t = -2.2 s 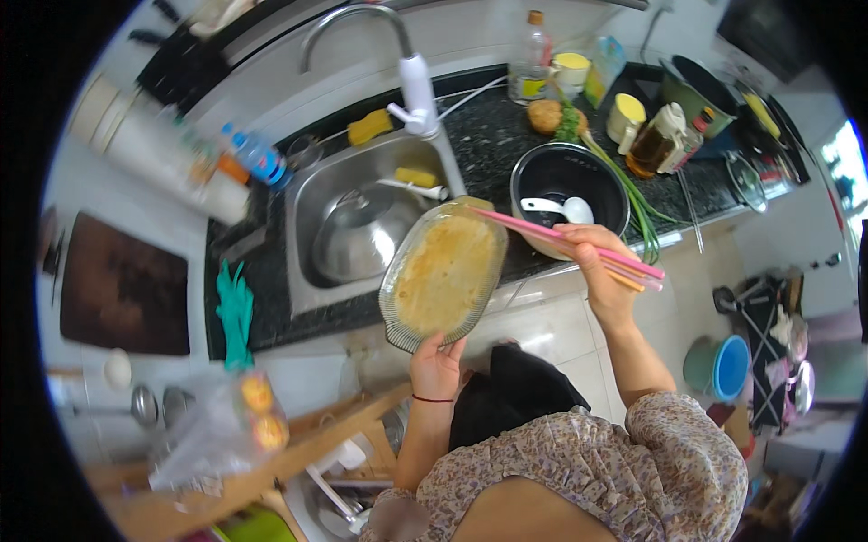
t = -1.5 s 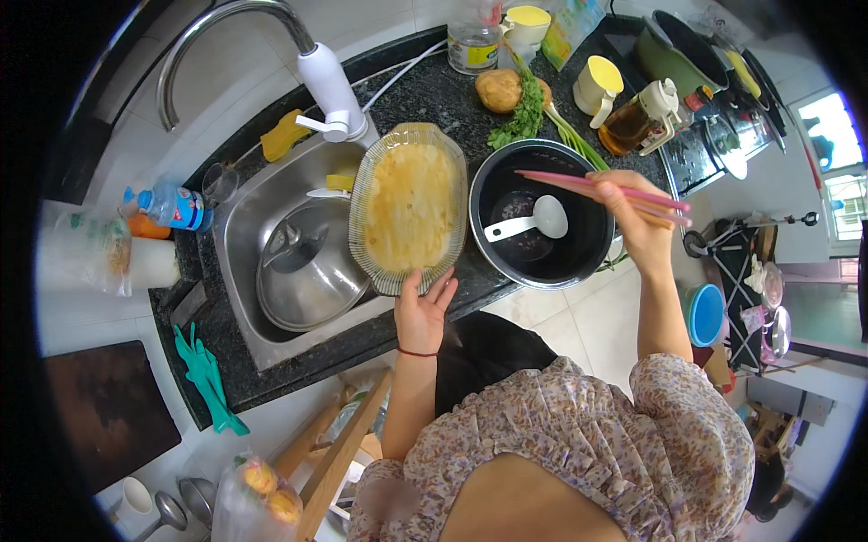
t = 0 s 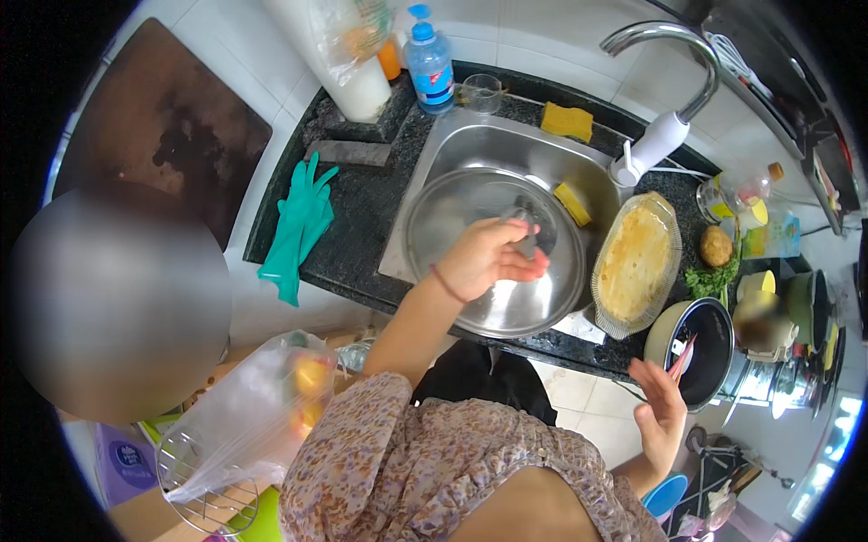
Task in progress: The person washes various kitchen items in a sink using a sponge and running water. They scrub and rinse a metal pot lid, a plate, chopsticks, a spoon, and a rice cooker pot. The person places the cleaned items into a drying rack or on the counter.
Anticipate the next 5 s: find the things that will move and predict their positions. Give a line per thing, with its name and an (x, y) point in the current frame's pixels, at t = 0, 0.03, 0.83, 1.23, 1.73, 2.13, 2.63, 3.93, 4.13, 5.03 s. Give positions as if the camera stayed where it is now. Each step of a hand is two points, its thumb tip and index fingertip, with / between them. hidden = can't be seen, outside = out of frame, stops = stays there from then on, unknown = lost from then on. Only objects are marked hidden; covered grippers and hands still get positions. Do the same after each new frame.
steel pot lid with glass center: (495, 252) (490, 250) (497, 180) (512, 184) (526, 189) (487, 192) (460, 209) (485, 218) (455, 205) (493, 215)
yellow sponge: (572, 205) (572, 205) (572, 205) (572, 205) (572, 205) (572, 205) (545, 210) (494, 164) (456, 219) (507, 165)
white faucet lever: (627, 157) (627, 157) (627, 155) hidden hidden hidden (609, 165) stops
left hand: (519, 227)/(535, 229) (511, 230)/(527, 231) (410, 220)/(436, 191) (421, 218)/(446, 200) (453, 228)/(465, 219) (455, 225)/(457, 201) (441, 207)/(445, 190) (472, 213)/(479, 201) (446, 210)/(454, 201) (468, 212)/(478, 203)
right hand: (638, 406)/(649, 361) (632, 400)/(643, 354) (599, 131)/(613, 133) (625, 115)/(577, 127) (548, 130)/(546, 134) (532, 121)/(529, 141) (560, 216)/(573, 209) (508, 182)/(501, 176) (489, 233)/(485, 231) (514, 181)/(511, 176)

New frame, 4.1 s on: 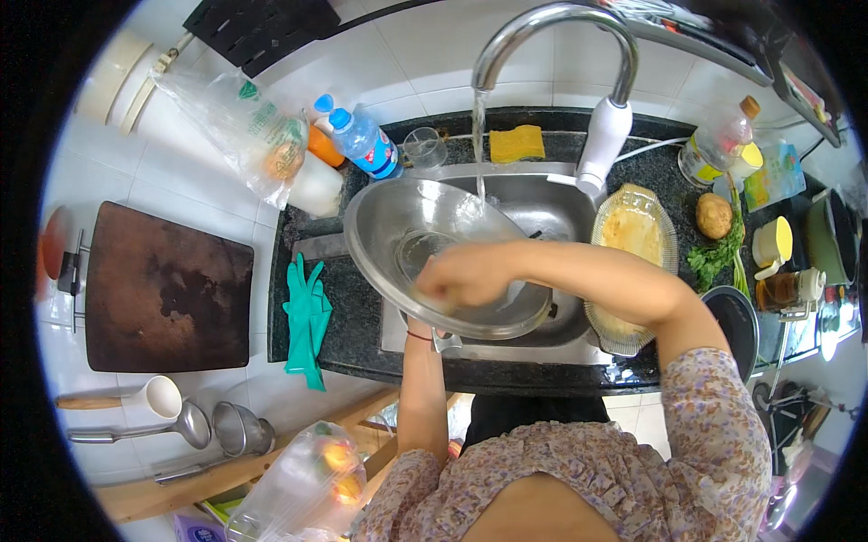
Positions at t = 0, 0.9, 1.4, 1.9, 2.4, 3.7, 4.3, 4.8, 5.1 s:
steel pot lid with glass center: (445, 259) (480, 257) (482, 244) (496, 228) (484, 217) (482, 215) (489, 204) (494, 213) (498, 212)
yellow sponge: (429, 291) (476, 212) (467, 214) (497, 195) (468, 148) (500, 155) (563, 172) (497, 185) (580, 208)
left hand: (431, 274)/(437, 261) (450, 271)/(460, 256) (465, 293)/(462, 259) (450, 261)/(439, 239) (470, 200)/(472, 203) (455, 166)/(458, 166) (460, 148)/(460, 161) (481, 155)/(482, 168) (452, 157)/(460, 170)
right hand: (463, 295)/(459, 294) (487, 224)/(484, 220) (443, 215)/(440, 204) (484, 219)/(477, 200) (452, 170)/(462, 148) (502, 172)/(503, 155) (550, 174)/(544, 161) (497, 210)/(513, 179) (567, 210)/(578, 193)

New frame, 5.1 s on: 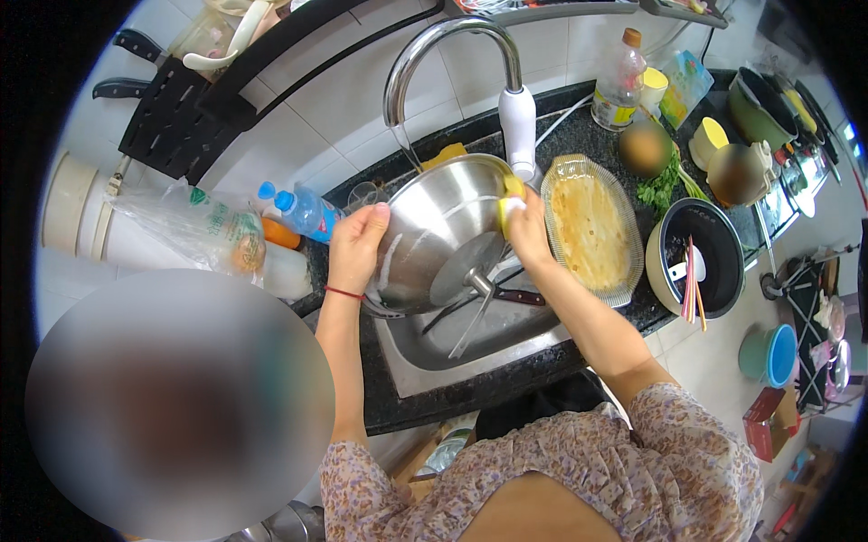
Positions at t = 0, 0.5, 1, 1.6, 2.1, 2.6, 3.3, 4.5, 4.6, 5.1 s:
steel pot lid with glass center: (442, 237) (444, 248) (455, 246) (449, 266) (438, 230) (444, 219) (447, 226) (450, 232) (446, 229) (442, 231)
yellow sponge: (511, 202) (486, 203) (472, 211) (411, 190) (485, 160) (477, 163) (516, 215) (474, 188) (489, 189) (511, 215)
left hand: (383, 207)/(395, 217) (383, 217)/(396, 225) (377, 225)/(390, 226) (405, 222)/(413, 228) (357, 213)/(370, 217) (413, 167)/(411, 179) (417, 177)/(416, 187) (428, 194)/(427, 197) (409, 185)/(412, 191) (410, 189)/(411, 194)
right hand: (501, 210)/(505, 191) (485, 239)/(500, 209) (474, 248)/(482, 217) (420, 233)/(399, 197) (474, 156)/(477, 151) (479, 172)/(480, 159) (513, 208)/(515, 200) (454, 204)/(461, 197) (468, 204)/(472, 200) (485, 227)/(488, 218)

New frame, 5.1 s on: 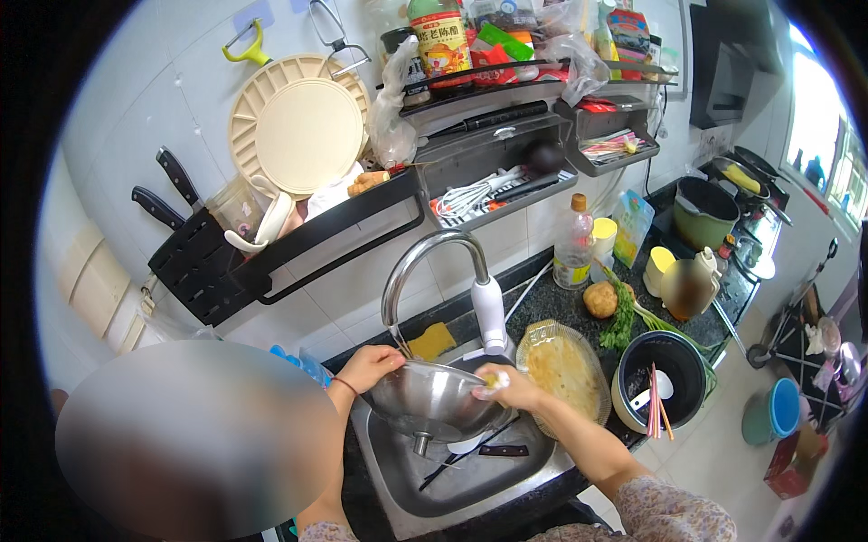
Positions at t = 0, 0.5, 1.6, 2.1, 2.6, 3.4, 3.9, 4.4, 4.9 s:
steel pot lid with glass center: (431, 400) (419, 435) (428, 435) (425, 439) (423, 440) (424, 438) (430, 435) (426, 434) (415, 428)
yellow sponge: (490, 383) (458, 438) (450, 469) (426, 478) (396, 403) (404, 392) (414, 388) (426, 373) (420, 355)
left hand: (403, 365)/(404, 368) (404, 388)/(375, 360) (400, 408)/(385, 368) (395, 410)/(381, 372) (398, 408)/(383, 374) (400, 398)/(389, 377) (415, 400)/(404, 377) (404, 397)/(400, 388) (374, 408)/(371, 399)
right hand: (468, 395)/(470, 388) (446, 444)/(448, 424) (442, 465)/(448, 463) (413, 476)/(414, 476) (395, 419)/(400, 412) (402, 392)/(408, 385) (420, 375)/(424, 370) (413, 372)/(408, 354) (426, 380)/(425, 364)

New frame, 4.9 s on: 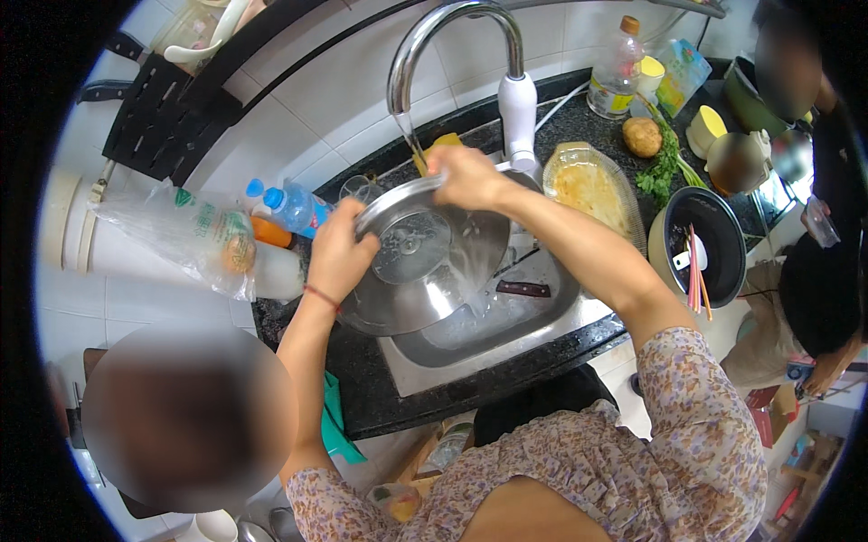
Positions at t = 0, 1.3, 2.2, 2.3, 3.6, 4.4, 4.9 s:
oval glass plate: (594, 203) (594, 203) (595, 221) (593, 223) (551, 222) (463, 275) (448, 287)
steel pot lid with glass center: (423, 255) (467, 224) (438, 209) (436, 211) (401, 218) (371, 217) (392, 228)
yellow sponge: (431, 163) (564, 179) hidden hidden (608, 246) (503, 289) (561, 209)
left hand: (373, 232)/(369, 220) (434, 181)/(427, 172) (406, 167)/(403, 164) (404, 167)/(400, 164) (354, 170)/(351, 157) (327, 164)/(320, 157) (340, 183)/(339, 178)
right hand: (437, 194)/(437, 174) (524, 184)/(541, 179) (620, 187)/(634, 178) (619, 188)/(633, 179) (604, 223)/(609, 220) (501, 270)/(506, 266) (554, 212)/(561, 197)

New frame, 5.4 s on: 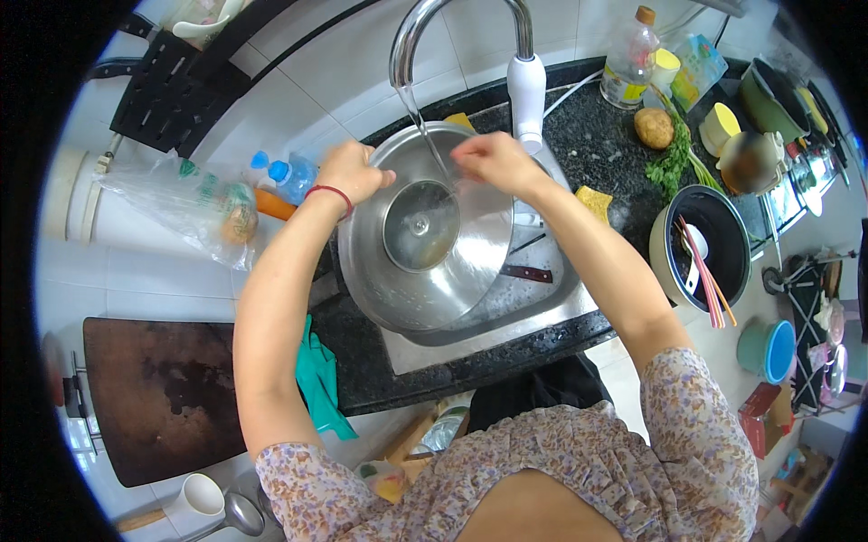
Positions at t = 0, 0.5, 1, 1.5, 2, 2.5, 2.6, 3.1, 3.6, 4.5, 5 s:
steel pot lid with glass center: (425, 226) (413, 240) (403, 219) (455, 203) (444, 184) (411, 194) (413, 190) (426, 194) (424, 189) (442, 190) (420, 190)
yellow sponge: (593, 205) (593, 205) (593, 205) (593, 205) (593, 205) (593, 205) (593, 205) (593, 205) (593, 205) (572, 195) (477, 116)
left hand: (386, 180)/(380, 171) (372, 193)/(366, 192) (352, 183)/(352, 168) (424, 152)/(422, 139) (403, 140)/(399, 133) (375, 165)/(367, 155) (395, 149)/(389, 135) (387, 166)/(390, 151) (389, 150)/(381, 151) (416, 148)/(414, 142) (375, 161)/(373, 155)
right hand: (464, 161)/(461, 159) (380, 155)/(367, 149) (407, 152)/(413, 129) (489, 157)/(492, 151) (522, 185)/(523, 178) (438, 147)/(434, 138) (417, 143)/(417, 133) (493, 159)/(505, 157) (458, 135)/(483, 125) (569, 210)/(574, 180) (469, 153)/(471, 126)

